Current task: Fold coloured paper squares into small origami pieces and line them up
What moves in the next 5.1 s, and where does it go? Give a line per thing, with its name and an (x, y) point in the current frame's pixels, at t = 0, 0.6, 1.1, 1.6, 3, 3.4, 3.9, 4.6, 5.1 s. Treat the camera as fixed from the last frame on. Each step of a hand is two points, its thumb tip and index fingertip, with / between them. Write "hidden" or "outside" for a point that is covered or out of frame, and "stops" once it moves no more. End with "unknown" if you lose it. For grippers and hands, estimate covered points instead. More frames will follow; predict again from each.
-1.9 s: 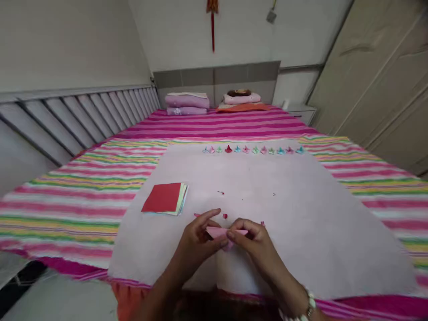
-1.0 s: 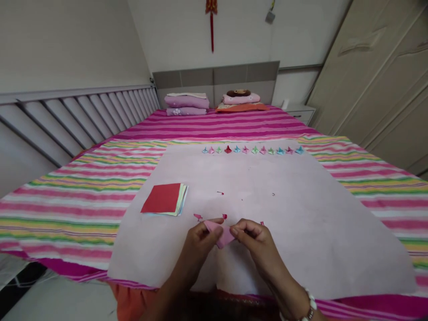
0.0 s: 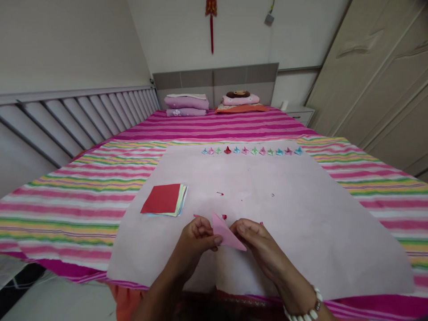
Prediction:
pink origami paper: (226, 235) (232, 242) (231, 241) (230, 220) (220, 225) (229, 229) (233, 229) (227, 228) (218, 217)
left hand: (223, 238)/(210, 233) (228, 246)/(218, 245) (226, 243)/(221, 241) (232, 230)/(229, 223) (222, 228)/(228, 219) (226, 229)/(227, 216) (224, 228)/(232, 217) (226, 236)/(233, 234) (220, 220)/(224, 225)
right hand: (237, 223)/(234, 237) (231, 228)/(235, 240) (231, 233)/(228, 235) (231, 227)/(229, 228) (232, 229)/(221, 226) (237, 227)/(228, 222) (233, 222)/(231, 223) (232, 219)/(228, 221) (230, 223)/(226, 232)

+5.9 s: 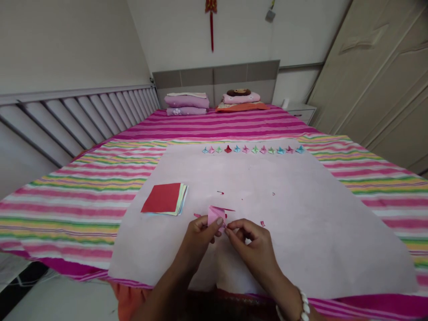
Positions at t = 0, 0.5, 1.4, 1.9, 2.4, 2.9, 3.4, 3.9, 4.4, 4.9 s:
pink origami paper: (217, 218) (215, 214) (218, 222) (220, 225) (218, 225) (220, 228) (223, 225) (224, 226) (222, 235) (229, 231)
left hand: (223, 219)/(223, 229) (222, 220)/(221, 231) (225, 224)/(228, 233) (224, 220)/(231, 230) (224, 223)/(221, 237) (230, 230)/(229, 231) (227, 227)/(232, 228) (227, 231)/(218, 202) (222, 221)/(218, 231) (234, 236)/(230, 223)
right hand: (228, 229)/(227, 230) (229, 231)/(224, 234) (228, 227)/(232, 203) (229, 231)/(221, 223) (227, 226)/(229, 237) (225, 236)/(227, 242) (223, 238)/(224, 244) (224, 237)/(228, 249) (221, 245)/(224, 247) (233, 227)/(238, 240)

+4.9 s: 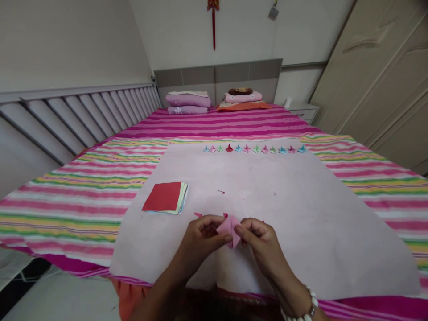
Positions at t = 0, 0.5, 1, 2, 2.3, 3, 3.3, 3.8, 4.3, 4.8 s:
left hand: (235, 235)/(231, 223) (224, 224)/(221, 239) (224, 227)/(223, 218) (226, 231)/(229, 224) (228, 231)/(231, 224) (228, 230)/(226, 228) (230, 233)/(223, 229) (223, 224)/(221, 212) (226, 224)/(217, 205) (229, 236)/(224, 237)
right hand: (234, 226)/(239, 239) (231, 229)/(236, 243) (233, 228)/(237, 219) (232, 233)/(232, 225) (232, 231)/(231, 231) (236, 234)/(235, 234) (229, 234)/(233, 217) (229, 232)/(231, 236) (234, 226)/(235, 231) (241, 242)/(232, 215)

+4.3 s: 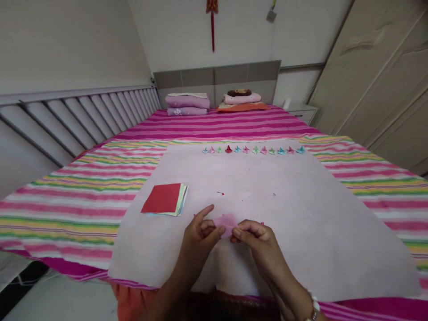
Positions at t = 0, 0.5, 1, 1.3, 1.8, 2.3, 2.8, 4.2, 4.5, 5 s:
pink origami paper: (225, 225) (231, 234) (232, 229) (228, 231) (229, 240) (231, 239) (232, 233) (224, 232) (229, 230) (225, 240)
left hand: (225, 226)/(216, 207) (228, 239)/(223, 239) (220, 221)/(232, 227) (226, 230)/(228, 241) (222, 233)/(228, 230) (230, 240)/(226, 238) (229, 239)/(226, 245) (215, 219)/(217, 234) (213, 223)/(220, 219) (226, 246)/(225, 239)
right hand: (233, 228)/(234, 233) (240, 245)/(231, 216) (236, 233)/(240, 236) (231, 234)/(234, 237) (234, 236)/(235, 231) (239, 235)/(235, 233) (228, 233)/(231, 236) (234, 224)/(234, 235) (240, 226)/(238, 232) (237, 243)/(236, 243)

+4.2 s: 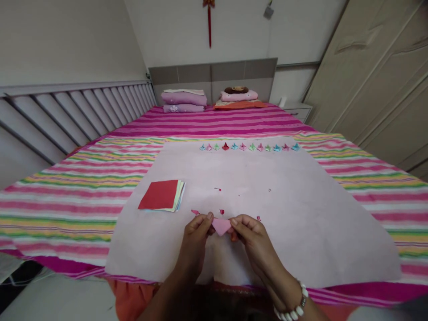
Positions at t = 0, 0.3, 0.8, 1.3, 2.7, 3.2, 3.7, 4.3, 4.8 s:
pink origami paper: (221, 226) (226, 224) (222, 233) (231, 245) (233, 217) (243, 215) (235, 227) (233, 223) (234, 227)
left hand: (212, 214)/(214, 228) (211, 217)/(218, 214) (223, 239)/(222, 232) (226, 245)/(226, 236) (232, 218)/(231, 204) (233, 229)/(242, 220) (237, 235)/(242, 239) (236, 228)/(239, 234) (239, 230)/(228, 214)
right hand: (231, 218)/(230, 228) (236, 220)/(235, 226) (233, 235)/(232, 236) (238, 244)/(237, 246) (235, 215)/(225, 214) (240, 221)/(235, 208) (240, 221)/(234, 212) (236, 232)/(235, 228) (239, 229)/(240, 230)

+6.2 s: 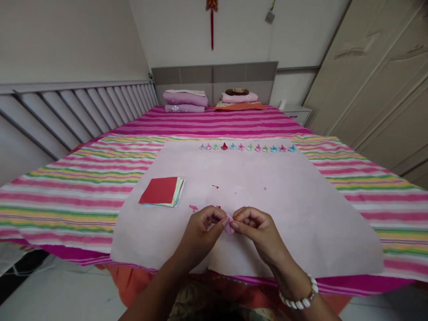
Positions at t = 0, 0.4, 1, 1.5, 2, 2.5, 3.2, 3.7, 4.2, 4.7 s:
left hand: (230, 220)/(229, 224) (232, 219)/(229, 216) (226, 212)/(224, 212) (229, 218)/(222, 207) (226, 226)/(220, 219) (227, 226)/(221, 222) (226, 225)/(226, 227) (222, 223)/(225, 226) (225, 227)/(221, 219) (224, 223)/(223, 231)
right hand: (231, 223)/(237, 224) (229, 223)/(238, 218) (219, 231)/(221, 241) (225, 228)/(229, 231) (227, 226)/(231, 217) (227, 225)/(227, 217) (227, 226)/(228, 224) (228, 228)/(229, 228) (227, 223)/(227, 219) (224, 226)/(230, 230)

